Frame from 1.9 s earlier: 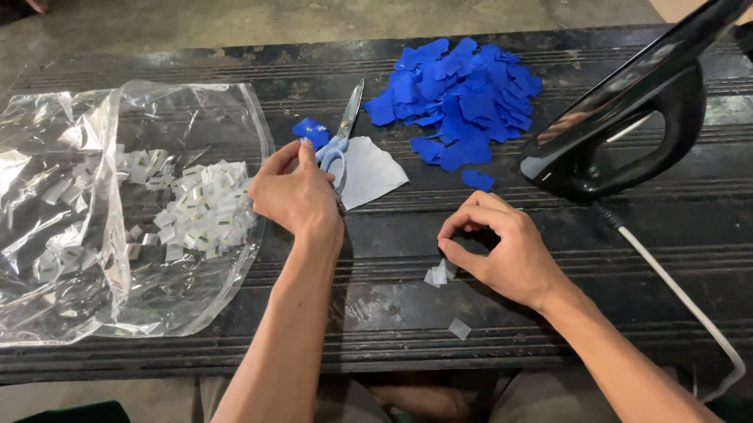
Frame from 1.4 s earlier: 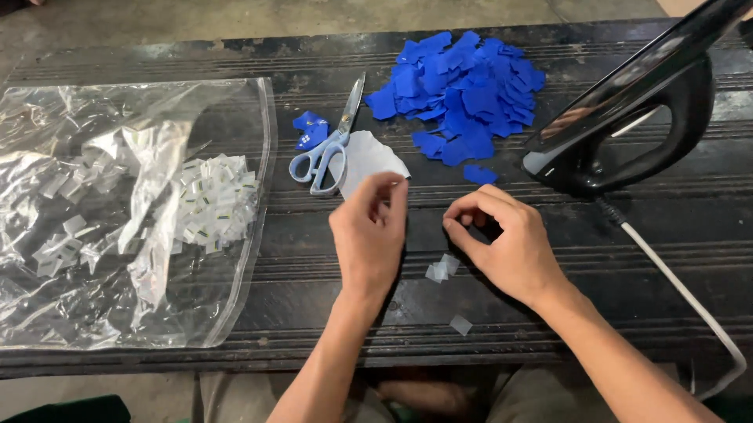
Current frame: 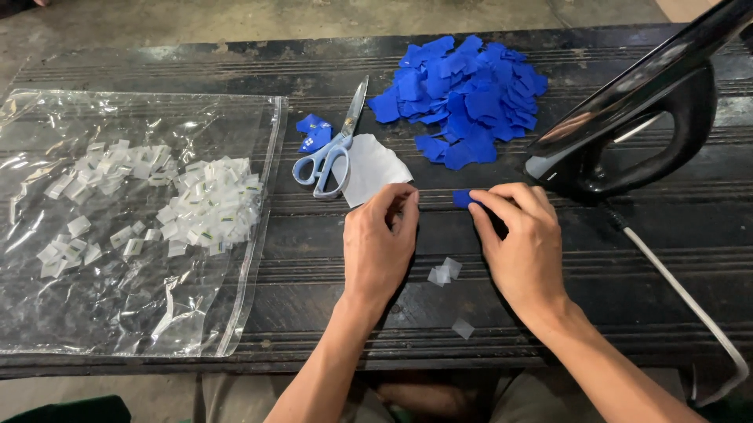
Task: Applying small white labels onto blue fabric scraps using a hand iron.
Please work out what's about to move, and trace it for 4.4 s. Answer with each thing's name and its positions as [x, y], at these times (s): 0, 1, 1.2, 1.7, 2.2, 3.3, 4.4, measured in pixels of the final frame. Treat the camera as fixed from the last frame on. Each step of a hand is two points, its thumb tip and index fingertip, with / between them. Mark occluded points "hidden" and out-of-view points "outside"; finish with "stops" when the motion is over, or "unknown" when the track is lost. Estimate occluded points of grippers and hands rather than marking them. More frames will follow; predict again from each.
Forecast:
blue fabric scrap: [464, 199] [447, 228] [443, 232] [445, 224] [446, 232] [443, 236] [439, 236]
left hand: [411, 197]/[415, 195] [405, 224]/[435, 234] [403, 223]/[435, 227] [438, 230]/[441, 218] [436, 231]/[438, 223] [433, 232]/[433, 222] [433, 233]/[432, 226]
right hand: [474, 205]/[473, 198] [469, 224]/[461, 229] [464, 231]/[456, 240] [444, 241]/[446, 227] [454, 226]/[453, 219] [441, 309]/[435, 214] [449, 246]/[448, 228]

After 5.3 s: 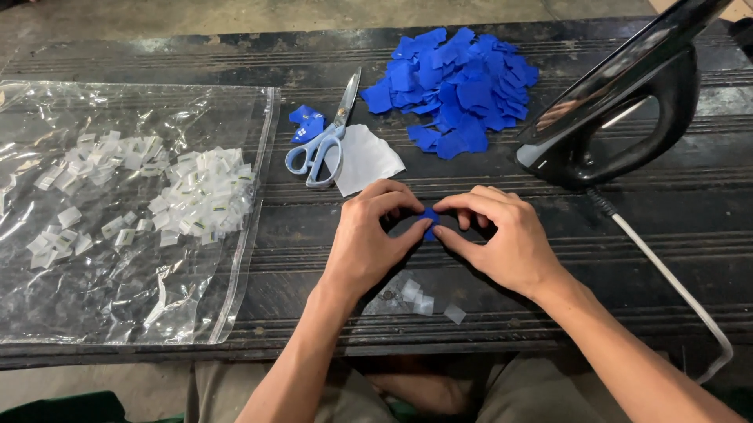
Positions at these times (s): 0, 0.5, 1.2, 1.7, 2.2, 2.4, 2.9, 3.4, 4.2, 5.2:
small translucent white label: hidden hidden hidden hidden hidden hidden [232, 218] [283, 183] [431, 208] [436, 215]
left hand: [425, 222]/[423, 212] [425, 223]/[424, 211] [352, 187]/[359, 182] [246, 206]/[231, 209] [243, 204]/[220, 202] [241, 210]/[226, 208] [229, 211]/[232, 208] [274, 184]/[276, 178] [422, 211]/[422, 187] [434, 224]/[438, 202]
right hand: [436, 231]/[436, 209] [439, 227]/[436, 199] [436, 228]/[435, 206] [439, 225]/[436, 206] [441, 225]/[436, 208] [441, 226]/[436, 209] [441, 227]/[436, 209] [440, 223]/[435, 204] [438, 225]/[433, 194] [449, 217]/[445, 188]

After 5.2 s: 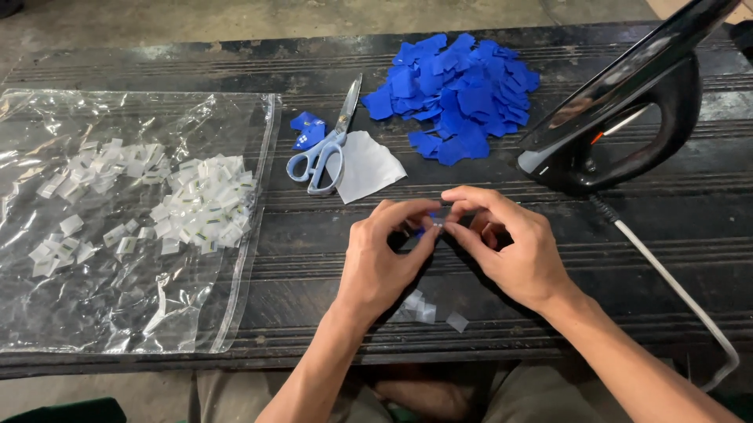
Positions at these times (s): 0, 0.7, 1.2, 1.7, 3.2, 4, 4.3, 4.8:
left hand: [436, 232]/[439, 209] [440, 231]/[440, 223] [439, 228]/[434, 222] [432, 226]/[429, 220] [422, 227]/[419, 226] stops
right hand: [451, 224]/[446, 195] [439, 232]/[441, 234] [440, 229]/[443, 229] [435, 221]/[437, 226] [434, 221]/[429, 213] [438, 223]/[436, 207] stops

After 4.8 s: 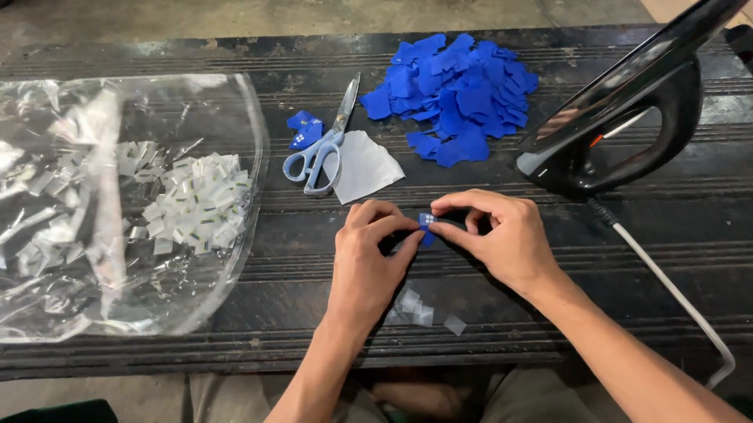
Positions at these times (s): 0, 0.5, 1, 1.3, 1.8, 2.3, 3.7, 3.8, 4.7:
white pressing sheet: [366, 167] [366, 167] [366, 167] [366, 167] [368, 163] [420, 182] [436, 221] stops
left hand: [420, 232]/[417, 228] [420, 233]/[416, 229] [421, 231]/[417, 227] [422, 227]/[418, 223] [370, 200]/[374, 162] [416, 210]/[426, 185] [403, 226]/[397, 205] [413, 233]/[403, 212] [400, 229]/[400, 212]
right hand: [438, 225]/[433, 209] [436, 225]/[435, 210] [450, 201]/[442, 198] [452, 199]/[443, 198] [452, 198]/[442, 196] [480, 176]/[457, 171] [502, 181]/[493, 182] [519, 178]/[520, 177] [614, 121]/[683, 146]

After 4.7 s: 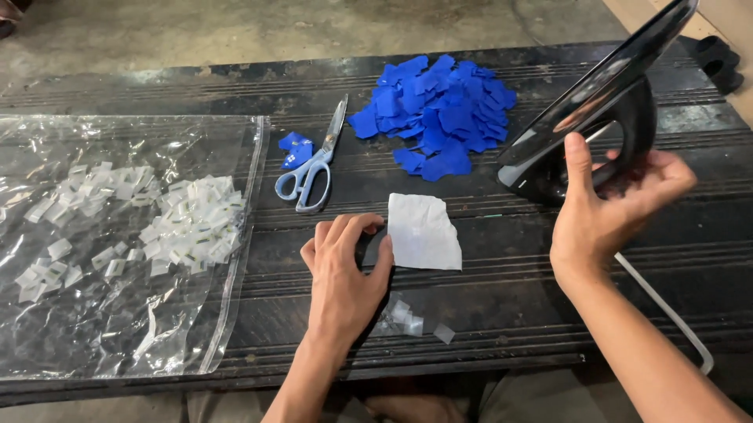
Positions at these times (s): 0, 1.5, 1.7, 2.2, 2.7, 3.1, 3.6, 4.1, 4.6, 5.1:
black clothes iron: [592, 118] [520, 220] [523, 220] [531, 219] [530, 220] [527, 218] [526, 216] [527, 215] [537, 181] [572, 113]
left hand: [387, 243]/[386, 226] [399, 255]/[373, 235] [399, 254]/[373, 234] [399, 254]/[374, 235] stops
right hand: [578, 137]/[640, 158] [467, 171]/[509, 166] [475, 173]/[511, 169] [483, 174]/[518, 169] [480, 180]/[516, 174] [480, 176]/[513, 175] [479, 173]/[511, 174] [481, 173]/[513, 170] [534, 125]/[546, 131] [640, 69]/[612, 103]

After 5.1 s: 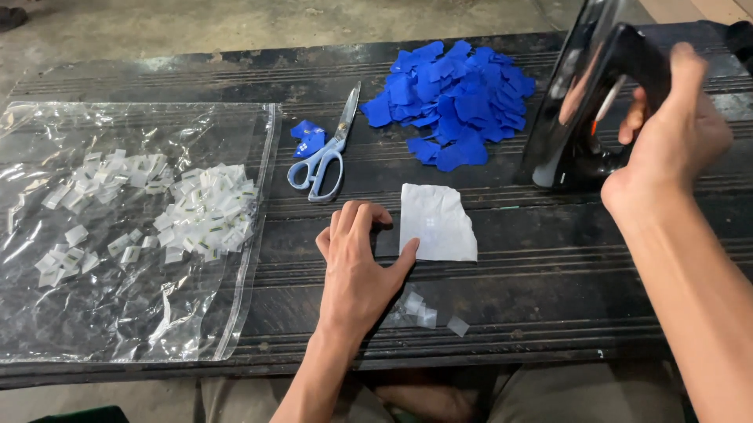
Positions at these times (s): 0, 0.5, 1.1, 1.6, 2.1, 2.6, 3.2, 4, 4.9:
white pressing sheet: [437, 223] [437, 223] [437, 223] [432, 223] [434, 225] [436, 209] [425, 203] [411, 195] [363, 184]
left hand: [414, 245]/[391, 230] [414, 244]/[391, 230] [415, 244]/[394, 232] [442, 271]/[415, 223] [436, 265]/[429, 248] [419, 237]/[419, 238] [402, 221]/[396, 222] [385, 215]/[383, 214] [377, 232]/[366, 209]
right hand: [677, 53]/[644, 90] [700, 88]/[644, 121] [726, 119]/[729, 104] [441, 227]/[442, 209] [458, 211]/[451, 209] [475, 191]/[459, 191] [441, 239]/[425, 233] [440, 243]/[428, 238] [433, 239]/[440, 240]

